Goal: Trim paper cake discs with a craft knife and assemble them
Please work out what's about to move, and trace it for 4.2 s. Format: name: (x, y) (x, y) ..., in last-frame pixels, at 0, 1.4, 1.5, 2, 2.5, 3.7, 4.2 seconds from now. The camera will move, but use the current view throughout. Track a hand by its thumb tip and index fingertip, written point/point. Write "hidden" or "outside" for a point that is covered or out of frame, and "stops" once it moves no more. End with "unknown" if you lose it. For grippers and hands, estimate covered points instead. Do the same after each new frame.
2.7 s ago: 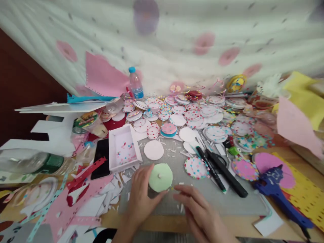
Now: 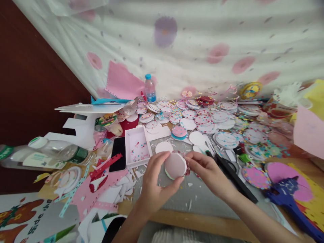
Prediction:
small white disc with red dots: (175, 165) (169, 167) (165, 164) hidden hidden hidden hidden
white disc with blue-dotted rim: (226, 140) (226, 140) (226, 140) (226, 140) (226, 140) (183, 171) (173, 183)
left hand: (176, 174)/(169, 152) (177, 177)/(168, 156) (172, 172)/(163, 153) (165, 126)/(161, 122) (167, 129)/(166, 123) (196, 192)/(184, 150) (190, 224)/(168, 164)
right hand: (185, 157)/(185, 167) (189, 181)/(178, 168) (194, 180)/(184, 164) (236, 170)/(228, 162) (246, 143)/(240, 140) (204, 174)/(195, 170) (197, 203)/(179, 195)

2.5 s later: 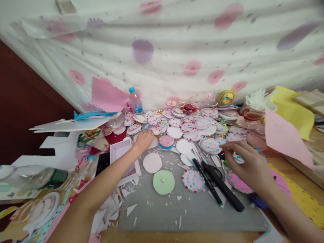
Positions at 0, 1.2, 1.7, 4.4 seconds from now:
white disc with blue-dotted rim: (210, 145) (167, 187) (157, 204) hidden
pink paper sheet with punched edge: (108, 96) (108, 96) (108, 96) (114, 99)
left hand: (154, 140)/(153, 134) (177, 213)/(166, 165) outside/(147, 184) (115, 92)/(113, 91)
right hand: (224, 151)/(219, 148) (183, 191)/(173, 189) (180, 225)/(160, 218) unknown

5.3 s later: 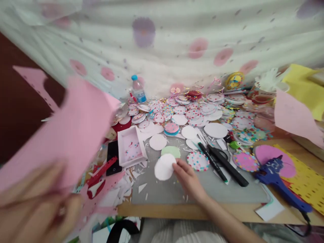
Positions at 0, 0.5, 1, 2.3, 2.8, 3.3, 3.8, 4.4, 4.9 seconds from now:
white disc with blue-dotted rim: (165, 167) (233, 202) (185, 191) (181, 180) (181, 179) (178, 181) (176, 181) (173, 179) (169, 178)
pink paper sheet with punched edge: (145, 150) (158, 191) (148, 184) (145, 176) (145, 174) (144, 177) (142, 178) (140, 179) (136, 178)
black craft knife: (228, 167) (228, 167) (228, 167) (228, 167) (228, 167) (221, 158) (236, 178) (209, 193) (215, 199)
right hand: (174, 165)/(171, 166) (239, 218)/(241, 214) (199, 203)/(187, 196) (193, 191)/(181, 185) (212, 193)/(196, 182) (222, 163)/(218, 152) (237, 185)/(229, 163) (203, 198)/(201, 190) (206, 202)/(202, 191)

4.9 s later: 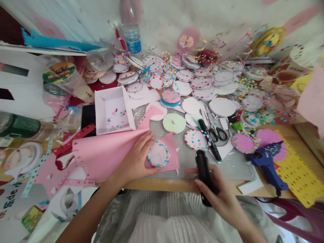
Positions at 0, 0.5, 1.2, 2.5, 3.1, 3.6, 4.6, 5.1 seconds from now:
white disc with blue-dotted rim: (158, 154) (154, 153) (150, 153) (168, 162) stops
pink paper sheet with punched edge: (117, 153) (111, 152) (109, 154) (128, 155) (126, 153) stops
black craft knife: (205, 177) (192, 175) (198, 164) (220, 167) (198, 154) (203, 165) (200, 158) (203, 160)
left hand: (160, 167)/(157, 142) (155, 165)/(154, 141) (152, 165)/(151, 141) (162, 171)/(169, 150) (163, 172)/(168, 149) (161, 170)/(169, 148) stops
right hand: (196, 180)/(193, 169) (190, 178)/(186, 165) (190, 170)/(191, 157) (224, 182)/(214, 150) (207, 166)/(193, 144) (208, 172)/(196, 150) (207, 162)/(191, 149) unknown

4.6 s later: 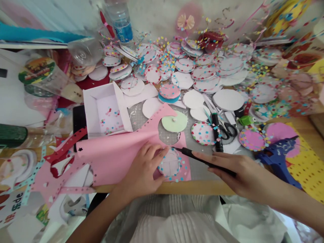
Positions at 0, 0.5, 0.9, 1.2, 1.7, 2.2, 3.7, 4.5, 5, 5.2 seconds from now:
black craft knife: (204, 160) (206, 162) (208, 164) (207, 172) (202, 187) (204, 201) (206, 101) (208, 103) stops
left hand: (162, 173)/(172, 148) (162, 174)/(171, 148) (163, 173)/(171, 149) (163, 174)/(171, 149) (163, 174)/(171, 150) (165, 174)/(172, 150) (163, 177)/(166, 150) (162, 175)/(160, 141) unknown

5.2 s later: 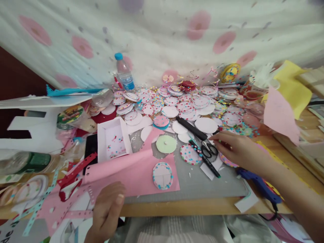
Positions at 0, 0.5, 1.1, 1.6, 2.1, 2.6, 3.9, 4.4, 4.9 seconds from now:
black marker with green ends: (205, 159) (204, 159) (201, 158) (236, 189) (207, 183) (209, 185) (200, 214) (191, 198) outside
left hand: (118, 193)/(119, 215) (89, 173)/(89, 174) (105, 179)/(100, 164) (121, 193)/(120, 187) (154, 196)/(156, 178) (146, 195)/(146, 175) (160, 200)/(171, 198) (174, 218)/(159, 204) outside
right hand: (215, 143)/(209, 144) (204, 158)/(208, 161) (206, 162)/(209, 163) (212, 175)/(221, 177) (193, 170)/(197, 175) (195, 173)/(196, 177) (184, 215)/(181, 204) (161, 201)/(169, 202) outside

